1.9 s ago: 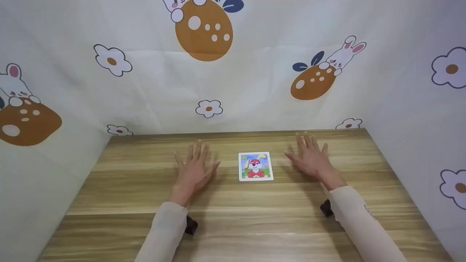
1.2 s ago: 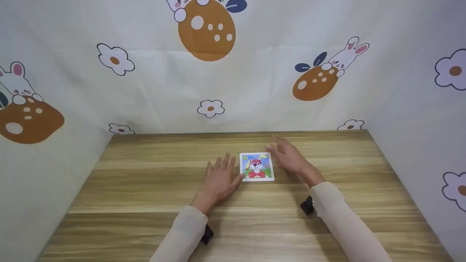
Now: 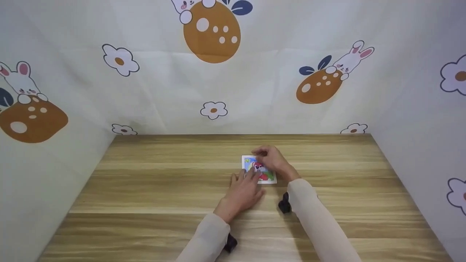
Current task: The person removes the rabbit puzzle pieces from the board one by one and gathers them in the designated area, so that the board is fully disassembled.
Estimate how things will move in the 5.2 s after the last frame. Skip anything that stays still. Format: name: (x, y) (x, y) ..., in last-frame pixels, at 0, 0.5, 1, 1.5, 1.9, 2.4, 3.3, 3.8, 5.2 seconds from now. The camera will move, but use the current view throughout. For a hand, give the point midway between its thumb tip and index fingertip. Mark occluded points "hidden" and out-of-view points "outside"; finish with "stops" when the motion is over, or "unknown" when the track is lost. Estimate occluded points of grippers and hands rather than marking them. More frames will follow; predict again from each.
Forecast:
green and blue corner puzzle piece: (248, 161) (248, 161) (248, 161) (248, 161) (248, 161) (248, 160) (249, 159) (251, 158) (283, 154)
right hand: (252, 158) (253, 161) (253, 161) (252, 160) (250, 159) (251, 159) (249, 158) (248, 159) (283, 154)

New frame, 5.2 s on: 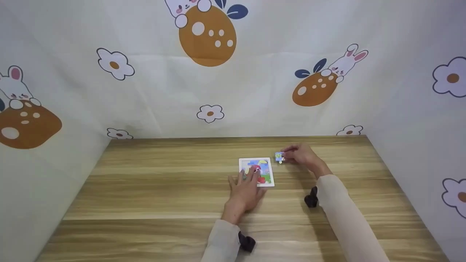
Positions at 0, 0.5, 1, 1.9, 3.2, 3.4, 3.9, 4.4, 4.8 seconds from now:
right hand: (279, 156) (284, 161) (282, 162) (275, 155) (254, 161) stops

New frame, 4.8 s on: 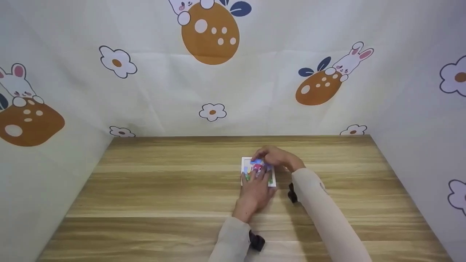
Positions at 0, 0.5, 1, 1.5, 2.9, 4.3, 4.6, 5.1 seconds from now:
blue and red edge puzzle piece: (258, 162) (258, 161) (266, 156) (291, 158) (296, 162) hidden hidden hidden
right hand: (257, 163) (254, 160) (265, 154) (289, 156) (294, 163) (265, 164) stops

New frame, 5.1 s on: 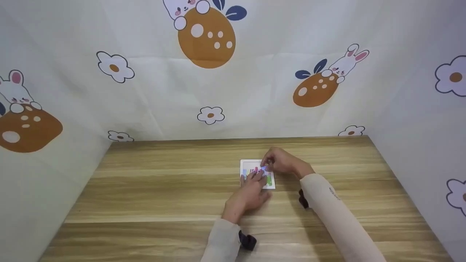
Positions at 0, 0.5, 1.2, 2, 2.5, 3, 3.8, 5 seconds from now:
yellow and blue corner puzzle piece: (266, 166) (266, 165) (290, 158) (312, 164) (311, 164) (310, 164) hidden (311, 165)
right hand: (262, 170) (263, 170) (287, 157) (309, 162) (308, 163) (305, 164) (269, 157) (248, 171)

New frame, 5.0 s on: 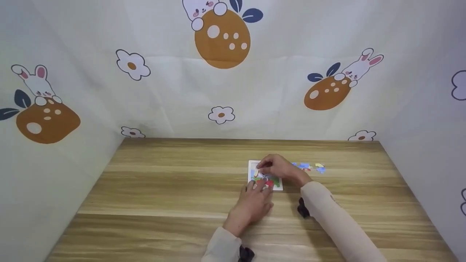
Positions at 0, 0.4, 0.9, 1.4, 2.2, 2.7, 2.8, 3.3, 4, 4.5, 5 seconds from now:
puzzle piece with yellow rabbit ear: (255, 174) (255, 174) (255, 174) (264, 170) (290, 178) (294, 178) stops
right hand: (256, 172) (257, 172) (256, 173) (266, 169) (290, 176) (294, 176) (294, 177) (295, 178) (292, 175) (278, 168) (266, 168)

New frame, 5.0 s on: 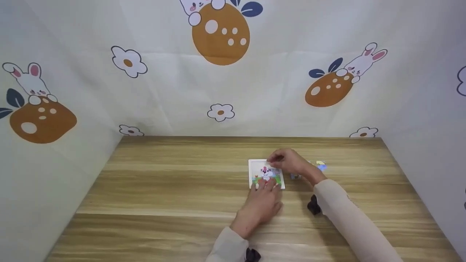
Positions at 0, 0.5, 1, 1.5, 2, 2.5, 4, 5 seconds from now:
puzzle piece with rabbit face: (267, 173) (267, 173) (267, 173) (267, 173) (267, 172) (267, 171) (275, 168) (309, 175)
right hand: (267, 165) (266, 169) (265, 169) (264, 169) (265, 169) (265, 168) (275, 163) (305, 172)

